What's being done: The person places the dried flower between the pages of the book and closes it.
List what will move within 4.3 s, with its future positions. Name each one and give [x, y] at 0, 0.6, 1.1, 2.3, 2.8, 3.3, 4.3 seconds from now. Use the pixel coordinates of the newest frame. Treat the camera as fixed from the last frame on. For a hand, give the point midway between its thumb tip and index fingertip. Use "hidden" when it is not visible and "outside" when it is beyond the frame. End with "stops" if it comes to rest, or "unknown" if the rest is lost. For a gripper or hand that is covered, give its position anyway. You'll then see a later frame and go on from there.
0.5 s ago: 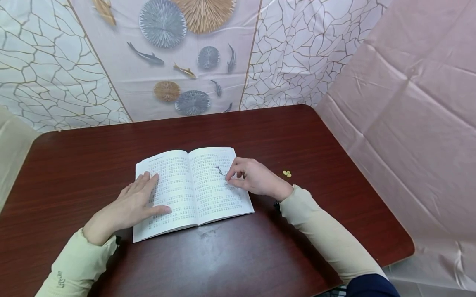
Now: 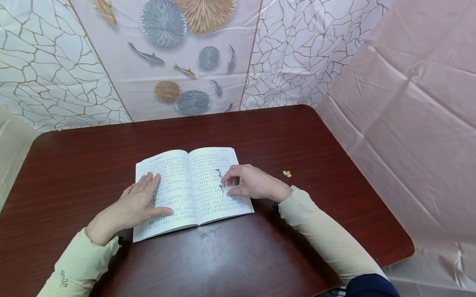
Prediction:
left hand: [172, 191] [172, 187] [173, 188] [177, 184] [190, 180] [207, 198] [177, 191]
right hand: [231, 189] [266, 156] [288, 162] [287, 163] [290, 165] [290, 165] [293, 173]

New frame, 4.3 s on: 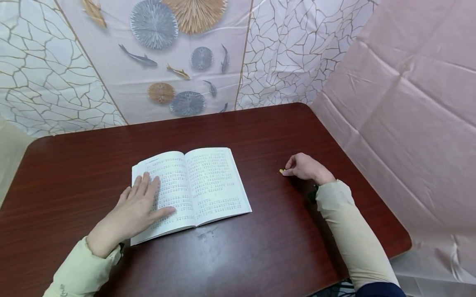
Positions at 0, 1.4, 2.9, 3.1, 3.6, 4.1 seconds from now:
small yellow dried flower: [283, 172] [248, 174] [223, 182] stops
left hand: [173, 193] [165, 195] [160, 197] unknown
right hand: [289, 171] [254, 175] [229, 175] [228, 175] [230, 173] [236, 165]

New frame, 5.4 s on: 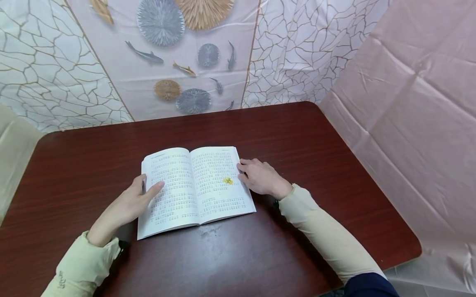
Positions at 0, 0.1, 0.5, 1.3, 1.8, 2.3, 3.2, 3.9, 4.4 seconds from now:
green paperback book: [196, 187] [195, 187] [196, 187] [197, 186] [199, 184] [219, 179] [220, 182] stops
left hand: [158, 177] [159, 176] [159, 172] [145, 164] [163, 165] [203, 158] [242, 176] [244, 182] [236, 193]

